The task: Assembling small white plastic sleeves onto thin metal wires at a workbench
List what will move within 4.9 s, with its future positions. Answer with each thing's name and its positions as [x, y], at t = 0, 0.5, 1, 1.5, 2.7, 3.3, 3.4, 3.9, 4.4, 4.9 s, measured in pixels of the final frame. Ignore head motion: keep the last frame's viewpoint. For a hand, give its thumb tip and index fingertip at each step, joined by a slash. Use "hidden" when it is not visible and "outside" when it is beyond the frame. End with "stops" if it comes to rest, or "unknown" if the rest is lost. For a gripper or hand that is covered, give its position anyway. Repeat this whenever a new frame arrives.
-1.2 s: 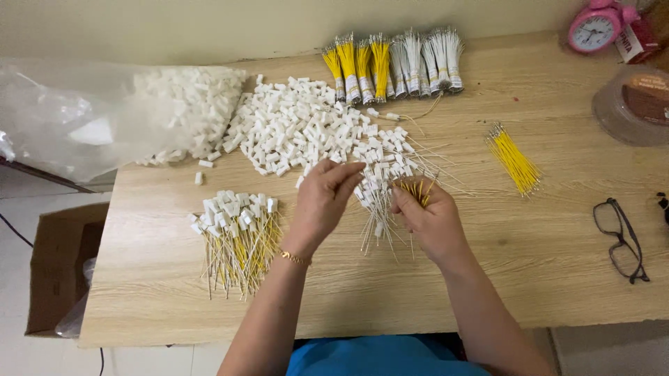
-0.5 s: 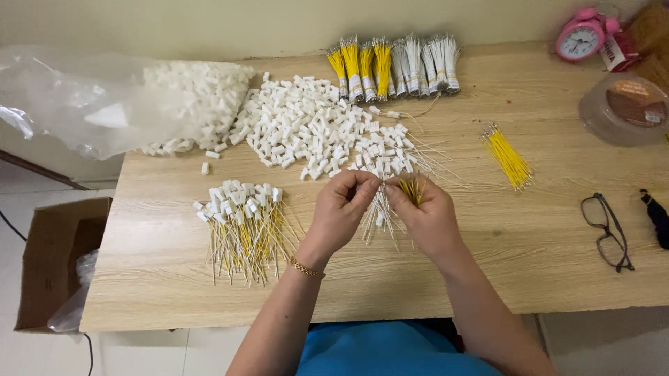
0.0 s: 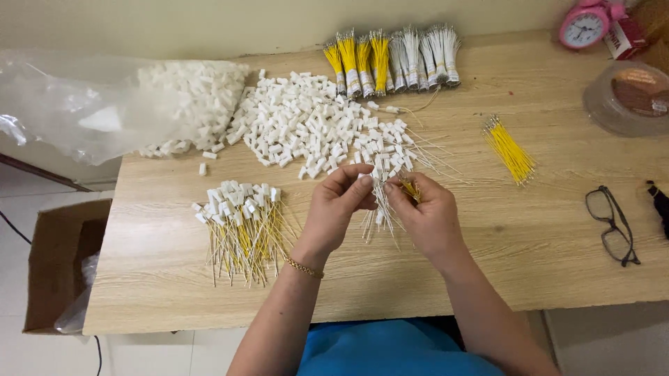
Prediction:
bunch of yellow wires: [411, 190] [417, 193] [410, 193] [405, 195] [390, 202] [466, 186] [453, 193] [444, 203] [418, 206] [385, 211]
white plastic sleeve with wire: [365, 178] [373, 183] [372, 182] [374, 187] [372, 193] [247, 190] hidden hidden hidden hidden
white plastic sleeve with wire: hidden hidden hidden hidden hidden hidden hidden [354, 169] [345, 177] [341, 199]
left hand: [370, 179]/[371, 170] [363, 175]/[366, 174] [361, 173]/[369, 169] [362, 179]/[369, 176] [363, 185]/[365, 182] [257, 185]/[247, 180] [275, 184]/[266, 171] [350, 180]/[353, 173] [337, 185]/[339, 179] [333, 198]/[335, 184]
right hand: [389, 187]/[387, 187] [396, 187]/[394, 190] [386, 191]/[392, 191] [384, 191]/[390, 192] [381, 201]/[382, 194] [455, 169]/[443, 187] [434, 181]/[430, 201] [421, 205]/[421, 207] [391, 209]/[390, 206] [366, 207]/[368, 204]

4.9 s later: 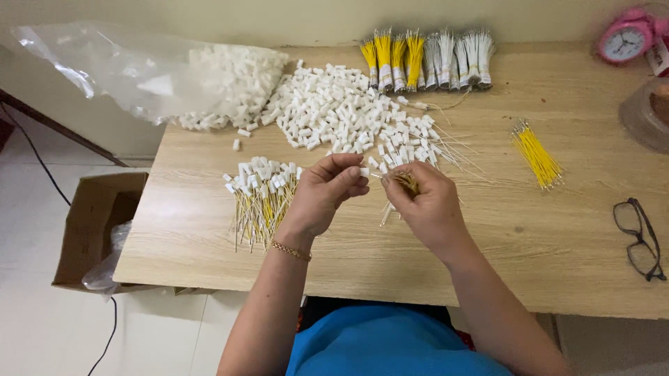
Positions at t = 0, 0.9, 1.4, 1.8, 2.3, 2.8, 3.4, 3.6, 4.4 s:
bunch of yellow wires: [407, 184] [420, 183] [413, 188] [407, 195] [486, 175] [460, 186] [451, 181] stops
white plastic sleeve with wire: [365, 171] [379, 174] [383, 181] [386, 189] [277, 164] hidden hidden hidden hidden
white plastic sleeve with wire: hidden hidden hidden hidden hidden [392, 175] [384, 153] [372, 168] [399, 137]
left hand: [357, 171]/[360, 160] [367, 166]/[378, 163] [374, 175]/[380, 171] [378, 183]/[382, 178] [283, 153]/[280, 155] [386, 175]/[396, 168] [379, 151]/[387, 148] [371, 173]/[376, 165] [394, 144]/[403, 135]
right hand: [389, 178]/[391, 176] [403, 183]/[403, 183] [396, 181]/[396, 183] [395, 193]/[398, 191] [472, 165]/[461, 169] [444, 179]/[443, 196] [431, 175]/[427, 180] [433, 179]/[431, 185] [426, 182]/[427, 183]

